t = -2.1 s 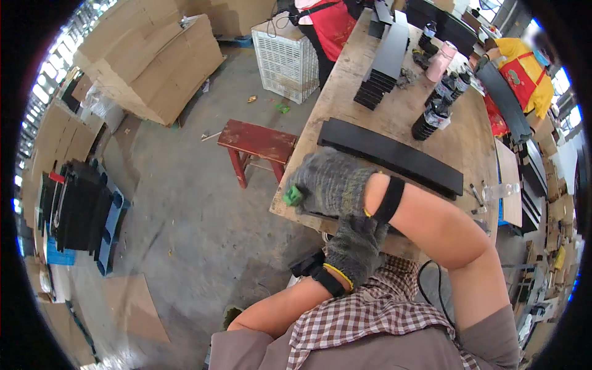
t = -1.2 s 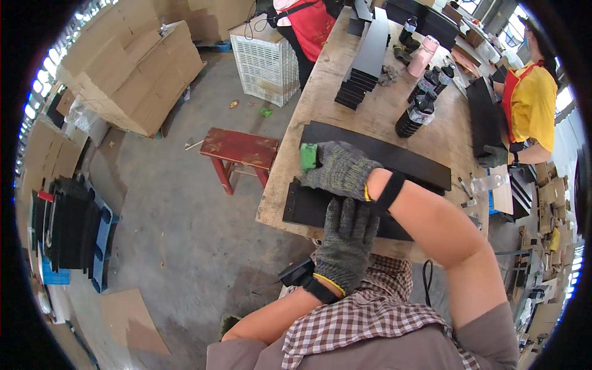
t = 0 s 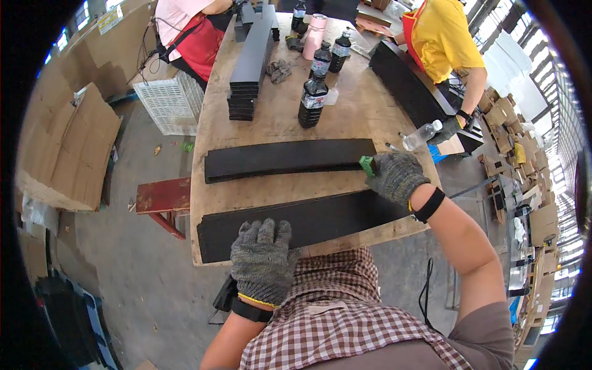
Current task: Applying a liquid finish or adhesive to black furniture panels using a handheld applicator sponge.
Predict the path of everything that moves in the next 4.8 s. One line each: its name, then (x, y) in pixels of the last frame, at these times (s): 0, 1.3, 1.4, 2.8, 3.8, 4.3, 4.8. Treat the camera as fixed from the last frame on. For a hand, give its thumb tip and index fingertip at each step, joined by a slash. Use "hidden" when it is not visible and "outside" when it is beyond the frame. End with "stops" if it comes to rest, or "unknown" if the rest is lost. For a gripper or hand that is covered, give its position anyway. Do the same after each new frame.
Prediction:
green applicator sponge: (367, 166) (415, 167) (413, 166) (435, 200) (453, 233) (463, 212) (430, 188)
long black panel: (310, 220) (310, 220) (310, 220) (314, 222) (258, 142) (308, 157) (316, 152)
left hand: (296, 254)/(285, 227) (292, 256)/(275, 224) (291, 256)/(274, 224) (301, 249)/(292, 194) (244, 166)/(232, 122) (279, 157)/(265, 121) (310, 111)/(302, 92)
right hand: (362, 177)/(369, 171) (409, 175)/(417, 176) (403, 178)/(410, 177) (421, 208)/(420, 199) (442, 228)/(441, 219) (462, 209)/(450, 203) (434, 183)/(417, 178)

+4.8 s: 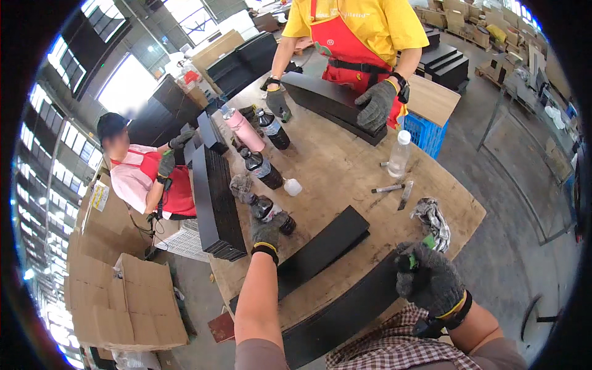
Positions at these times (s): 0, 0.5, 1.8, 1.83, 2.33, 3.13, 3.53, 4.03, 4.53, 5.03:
green applicator sponge: (421, 252) (375, 243) (333, 279) (334, 277) (334, 277) (331, 279) (336, 280) (339, 280) (334, 278) (393, 237)
plastic bottle of black liquid: (274, 216) (257, 231) (241, 307) (242, 305) (257, 312) (257, 317) (266, 320) (259, 309) (252, 304) (227, 232)
left hand: (284, 214)/(268, 200) (279, 242)/(248, 221) (256, 289)/(265, 261) (256, 289)/(265, 259) (252, 289)/(260, 266) (239, 289)/(251, 272) (243, 286)/(256, 269) (242, 287)/(253, 266) (239, 287)/(248, 266) (239, 231)/(219, 220)
right hand: (422, 244)/(401, 249) (373, 239)/(356, 237) (326, 271)/(320, 278) (325, 272)/(319, 279) (327, 273)/(322, 282) (326, 272)/(319, 286) (333, 270)/(324, 284) (334, 274)/(325, 287) (328, 270)/(319, 282) (406, 231)/(393, 232)

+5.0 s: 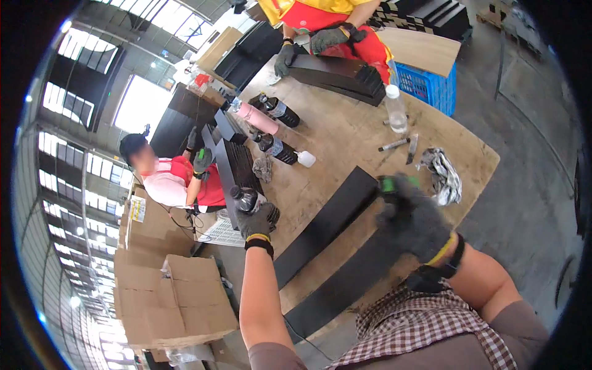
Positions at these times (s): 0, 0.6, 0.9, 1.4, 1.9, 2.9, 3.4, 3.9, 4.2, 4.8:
green applicator sponge: (390, 184) (439, 188) (442, 208) (337, 335) (334, 270) (388, 215) (317, 266) (259, 302) (272, 297) (271, 301)
long black panel: (353, 280) (353, 280) (356, 276) (372, 250) (359, 268) (353, 280) (356, 270) stops
plastic bottle of black liquid: (254, 204) (283, 192) stops
left hand: (266, 203)/(248, 197) (278, 199)/(274, 194) (258, 278)/(238, 267) (289, 320)/(285, 312) (379, 308)/(345, 286) (380, 301)/(343, 277) (364, 318)/(326, 297) (356, 285)/(337, 271) (357, 286)/(342, 271) (354, 290)/(339, 273)
right hand: (402, 178)/(390, 180) (444, 175)/(426, 178) (438, 204)/(426, 198) (332, 342)/(318, 342) (340, 258)/(320, 265) (387, 204)/(371, 214) (313, 267)/(308, 260) (266, 316)/(262, 307) (278, 310)/(275, 299) (275, 309)/(273, 302)

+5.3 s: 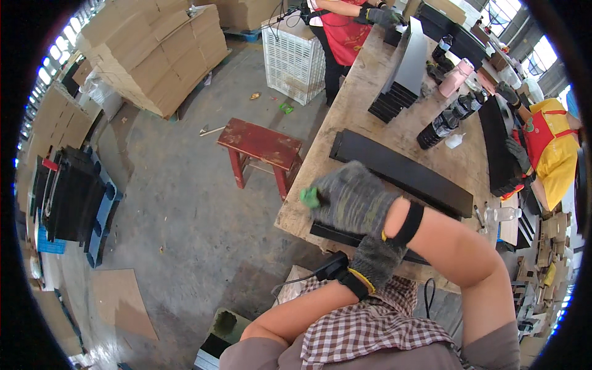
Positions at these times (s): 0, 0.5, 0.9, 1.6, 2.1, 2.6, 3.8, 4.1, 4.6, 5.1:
green applicator sponge: (310, 197) (305, 204) (321, 221) (349, 251) (406, 278) (408, 278) (490, 262) (489, 259) (491, 236) (477, 183)
long black panel: (390, 231) (390, 231) (390, 231) (408, 231) (403, 233) (400, 233) (394, 234) (395, 236) (398, 243) (390, 237)
left hand: (397, 250)/(403, 226) (400, 245)/(401, 221) (392, 259)/(397, 246) (330, 203)/(301, 167) (348, 218)/(359, 201) (338, 223)/(356, 212) (357, 236)/(362, 218) (389, 277)/(401, 236) (391, 280)/(402, 240) (399, 282)/(416, 244)
right hand: (310, 206)/(319, 198) (306, 220)/(307, 206) (324, 230)/(327, 221) (344, 249)/(346, 236) (393, 267)/(401, 252) (396, 269)/(406, 251) (488, 258)/(487, 252) (482, 260)/(481, 259) (483, 241)/(486, 245) (472, 201)/(476, 198)

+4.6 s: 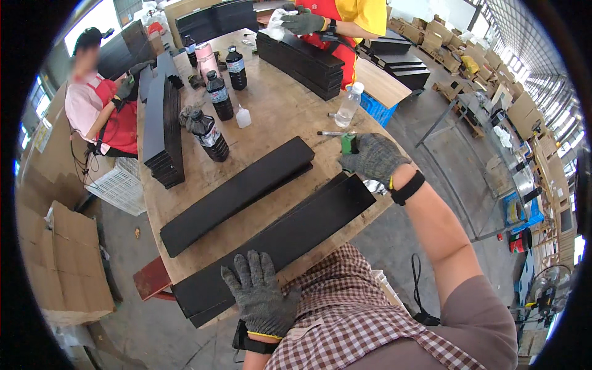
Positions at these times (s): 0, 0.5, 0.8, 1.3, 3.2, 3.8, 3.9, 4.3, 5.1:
green applicator sponge: (348, 146) (229, 173) (164, 257) (190, 249) (393, 191) (397, 205) (403, 199) (381, 165) (373, 150)
long black panel: (287, 243) (276, 247) (276, 247) (276, 247) (287, 244) (289, 254) (293, 252) (286, 236) (274, 243)
left hand: (294, 289)/(263, 258) (303, 283)/(274, 250) (300, 275)/(277, 246) (292, 274)/(276, 246) (286, 287)/(258, 256) (264, 290)/(250, 260) (262, 289)/(252, 264) (264, 266)/(247, 235) (307, 275)/(269, 238)
right hand: (343, 163)/(356, 155) (237, 196)/(249, 178) (171, 275)/(175, 259) (196, 265)/(201, 247) (385, 198)/(380, 192) (390, 206)/(382, 199) (395, 200)/(386, 191) (378, 162)/(372, 155) (376, 145)/(362, 141)

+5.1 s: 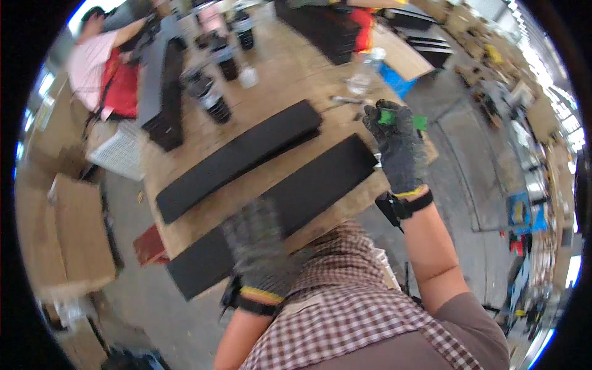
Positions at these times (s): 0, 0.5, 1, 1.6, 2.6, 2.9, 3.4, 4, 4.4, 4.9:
green applicator sponge: (401, 119) (368, 134) (162, 219) (161, 255) (186, 213) (218, 188) (300, 143) (380, 104) (389, 116) (413, 160)
long black panel: (282, 209) (268, 220) (283, 205) stops
left hand: (315, 247)/(277, 203) (237, 260)/(187, 247) (300, 246)/(251, 209) (279, 233)/(256, 207) (294, 244)/(254, 213) (295, 247)/(249, 221) (288, 252)/(242, 221) (285, 254)/(240, 223) (279, 253)/(237, 224) (277, 253)/(236, 223)
right hand: (406, 115)/(390, 107) (366, 130)/(352, 123) (176, 247)/(163, 234) (169, 265)/(167, 253) (193, 233)/(198, 211) (222, 208)/(228, 187) (298, 165)/(302, 149) (370, 118)/(377, 115) (380, 128)/(377, 119) (391, 159)/(396, 152)

